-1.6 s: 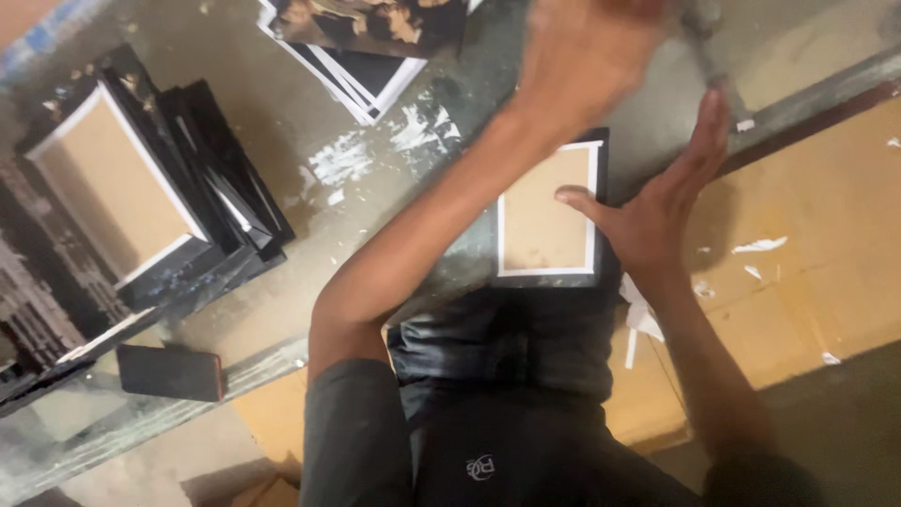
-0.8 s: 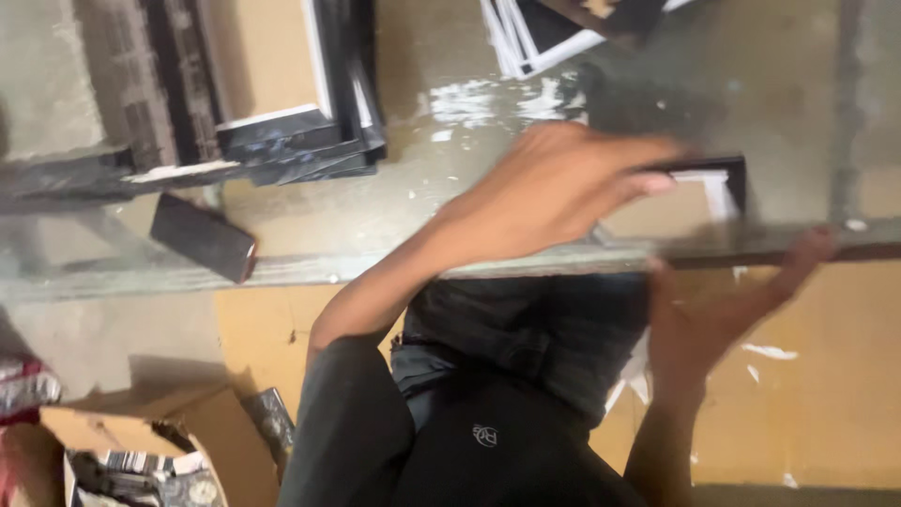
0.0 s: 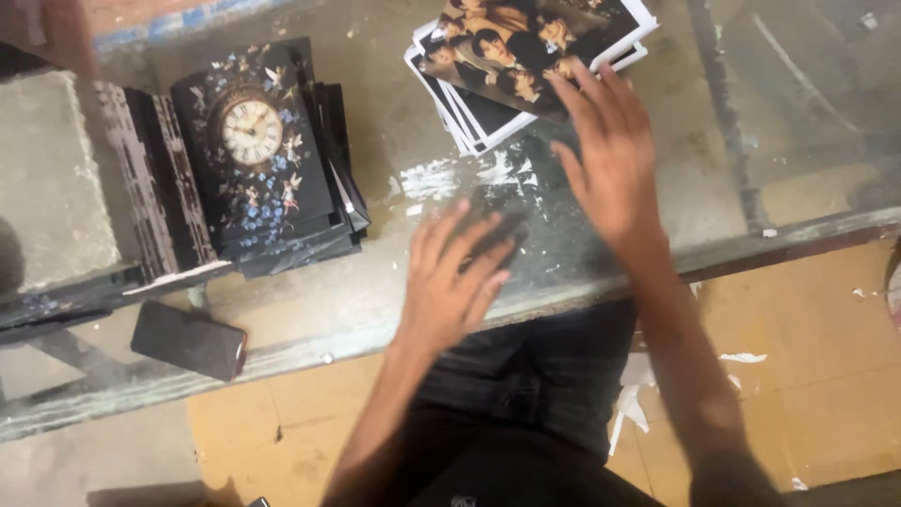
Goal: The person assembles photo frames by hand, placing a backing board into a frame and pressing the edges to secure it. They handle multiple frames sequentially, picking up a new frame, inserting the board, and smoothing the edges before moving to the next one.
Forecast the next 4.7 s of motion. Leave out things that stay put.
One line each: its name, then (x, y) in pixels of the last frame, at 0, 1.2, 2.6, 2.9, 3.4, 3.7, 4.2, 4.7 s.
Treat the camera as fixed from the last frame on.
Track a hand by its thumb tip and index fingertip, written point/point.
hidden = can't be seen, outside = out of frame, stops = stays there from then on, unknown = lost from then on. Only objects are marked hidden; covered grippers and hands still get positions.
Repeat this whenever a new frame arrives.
group portrait photo board: (521, 46) outside outside stops
clock-print board with tan back: hidden (542, 52) (542, 52) (545, 30) (551, 27) stops
left hand: (506, 273)/(508, 241) (482, 299)/(475, 272) (512, 140)/(510, 113) (521, 118)/(524, 113) (518, 81)/(518, 82) (521, 93)/(517, 91) (531, 96)/(522, 94) (534, 100)/(524, 97)
right hand: (558, 143)/(562, 88) (893, 135)/outside (543, 145)/(544, 139) (553, 142)/(553, 129) (547, 143)/(562, 87) (548, 145)/(558, 94) (532, 145)/(549, 107) (529, 148)/(549, 108)

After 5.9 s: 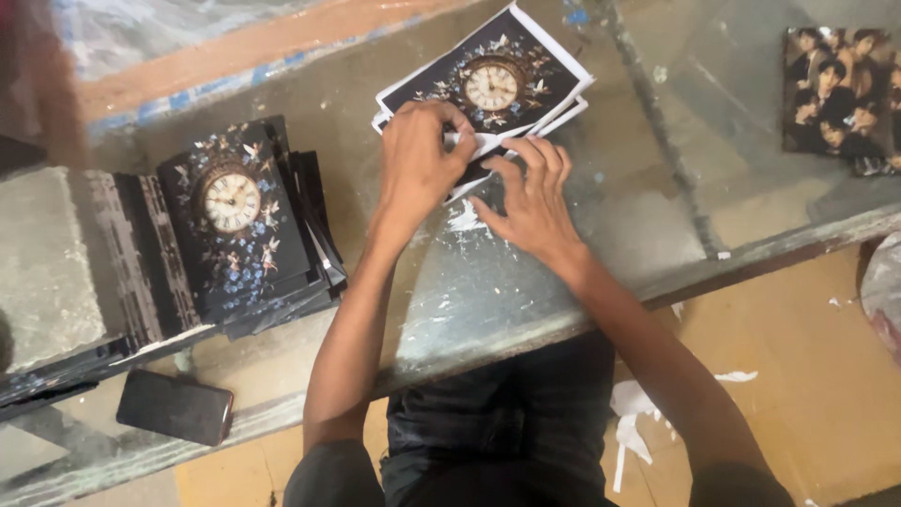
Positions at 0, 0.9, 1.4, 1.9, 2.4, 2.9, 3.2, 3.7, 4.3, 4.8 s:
clock-print board with tan back: (486, 87) (496, 46) (495, 317) (515, 323) (514, 289) (507, 294) (517, 288) (518, 320) (528, 291) (514, 293)
left hand: (469, 136)/(464, 130) (462, 84)/(457, 76) (490, 255)/(498, 263) (478, 328)/(514, 279) (473, 301)/(489, 260) (432, 320)/(443, 284) (501, 266)/(481, 236) (446, 260)/(463, 230) (481, 291)/(509, 250) (485, 305)/(500, 273)
right hand: (474, 198)/(487, 158) (467, 207)/(486, 156) (606, 346)/(568, 296) (568, 298)/(550, 283) (553, 275)/(537, 264) (540, 316)/(580, 253) (495, 337)/(547, 251) (592, 355)/(593, 344) (560, 266)/(547, 257) (510, 324)/(519, 265)

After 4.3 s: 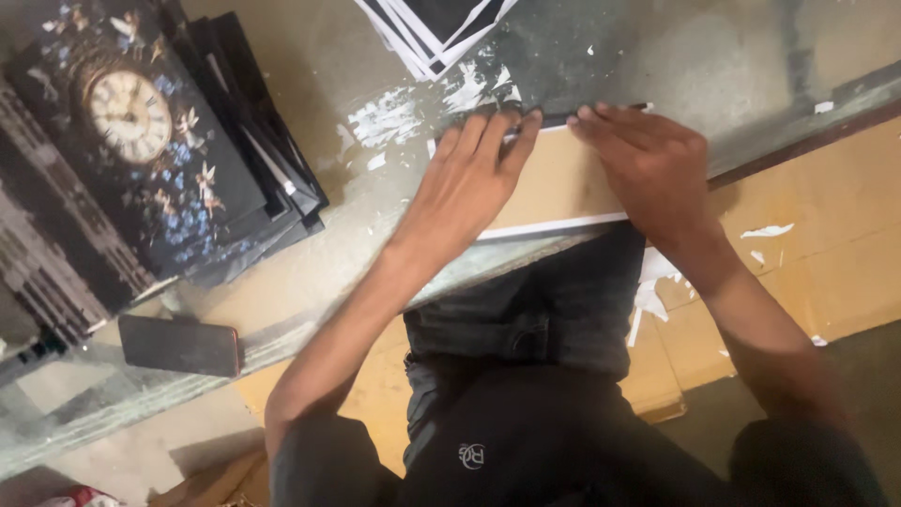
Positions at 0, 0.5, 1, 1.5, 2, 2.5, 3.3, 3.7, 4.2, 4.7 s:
clock-print board with tan back: (552, 176) (534, 182) (549, 177) (562, 166) (592, 183) (603, 185) (592, 193) (600, 182) (582, 197) (583, 203)
left hand: (487, 170)/(526, 111) (493, 189)/(513, 144) (430, 196)/(438, 158) (542, 115)/(502, 80) (541, 190)/(562, 121) (549, 94)/(574, 112) (575, 118)/(581, 99) (548, 151)/(569, 115) (554, 150)/(564, 79) (575, 171)/(579, 128)
right hand: (597, 131)/(579, 119) (525, 211)/(539, 134) (588, 186)/(700, 96) (546, 235)/(632, 105) (618, 174)/(768, 93) (701, 98)/(657, 112) (653, 121)/(641, 101) (662, 110)/(646, 85) (620, 123)/(629, 109) (591, 194)/(598, 109)

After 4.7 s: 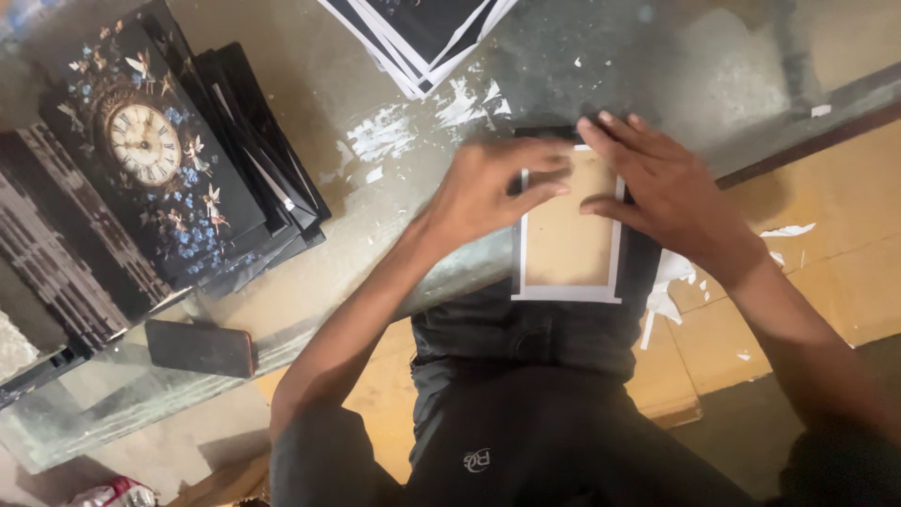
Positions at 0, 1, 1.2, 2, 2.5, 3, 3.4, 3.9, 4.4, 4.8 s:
clock-print board with tan back: (570, 218) (580, 221) (572, 224) (562, 219) (603, 215) (604, 201) (585, 212) (535, 214) (539, 214) (535, 233)
left hand: (562, 187)/(565, 145) (695, 45)/(733, 4) (711, 81)/(779, 30) (605, 150)/(568, 118) (550, 212)/(563, 196) (516, 137)/(559, 152) (541, 158)/(553, 154) (488, 162)/(505, 145) (508, 215)/(529, 172) (508, 164)/(508, 118)
right hand: (579, 209)/(582, 127) (584, 186)/(758, 97) (584, 188)/(755, 110) (546, 253)/(653, 148) (646, 209)/(668, 162) (736, 152)/(680, 163) (669, 165)/(663, 160) (595, 163)/(593, 138) (552, 229)/(579, 133) (547, 238)/(549, 172)

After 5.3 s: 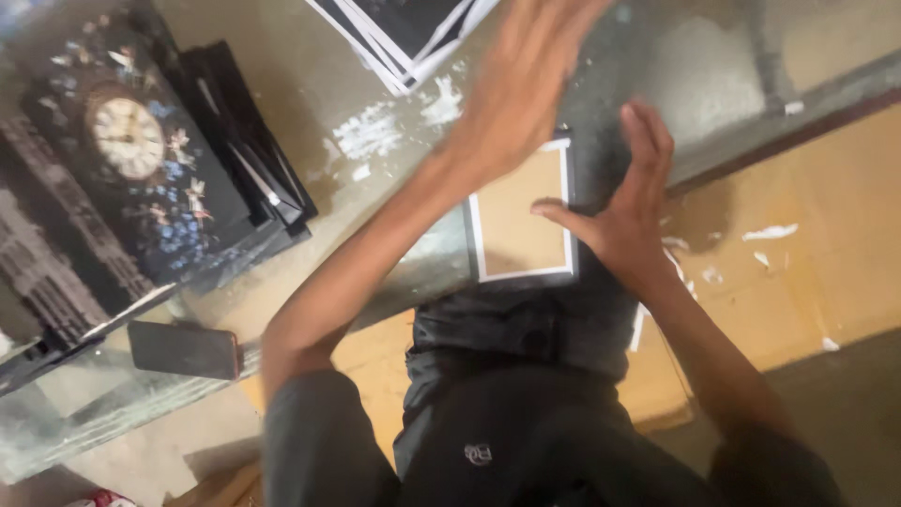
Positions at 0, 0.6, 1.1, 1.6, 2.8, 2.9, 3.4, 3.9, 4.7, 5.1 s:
clock-print board with tan back: (522, 211) (533, 196) (136, 150) stops
clock-print board with tan back: (405, 17) (405, 17) (405, 17) outside (564, 230) (552, 230) (556, 191) (527, 183) (510, 186) (502, 196)
left hand: (537, 78)/(581, 6) (597, 108)/(564, 94) (183, 206)/(116, 201) (400, 31)/outside (495, 234)/(528, 144) (485, 234)/(533, 166) (484, 189)/(507, 135) (433, 192)/(444, 155) (481, 171)/(463, 157) (467, 177)/(434, 216)
right hand: (536, 210)/(633, 112) (518, 226)/(632, 109) (652, 173)/(635, 167) (585, 110)/(638, 51) (635, 223)/(623, 204) (624, 208)/(614, 205) (628, 147)/(600, 125) (595, 173)/(668, 89) (495, 229)/(603, 129) (514, 229)/(642, 135)

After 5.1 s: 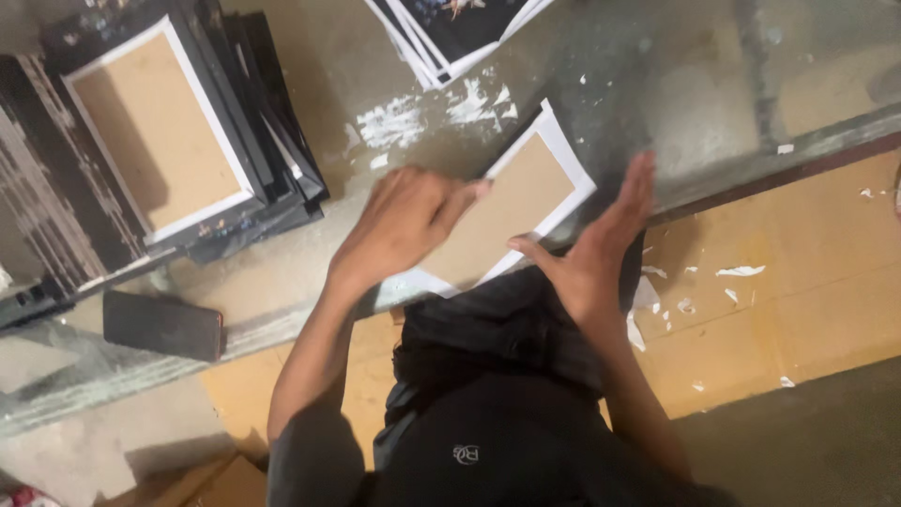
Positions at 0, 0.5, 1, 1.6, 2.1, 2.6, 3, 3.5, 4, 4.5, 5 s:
clock-print board with tan back: (500, 211) (533, 236) (540, 186) (541, 185) (541, 181) (541, 179) (545, 182) (546, 186) (577, 205) (563, 194) (553, 196)
left hand: (474, 189)/(436, 224) (502, 231)/(553, 151) (485, 191)/(512, 140) (480, 183)/(499, 126) (478, 174)/(461, 117) (552, 190)/(535, 127) (572, 201)/(551, 142) (485, 166)/(483, 122) (533, 230)/(528, 228) (527, 100)/(554, 122) (522, 94)/(546, 121)
right hand: (512, 242)/(638, 166) (578, 242)/(579, 231) (578, 171)/(562, 148) (541, 219)/(608, 129) (560, 212)/(620, 141) (538, 200)/(566, 147) (559, 191)/(582, 147) (542, 220)/(617, 155) (598, 216)/(688, 156) (656, 133)/(622, 152) (627, 140)/(617, 154)

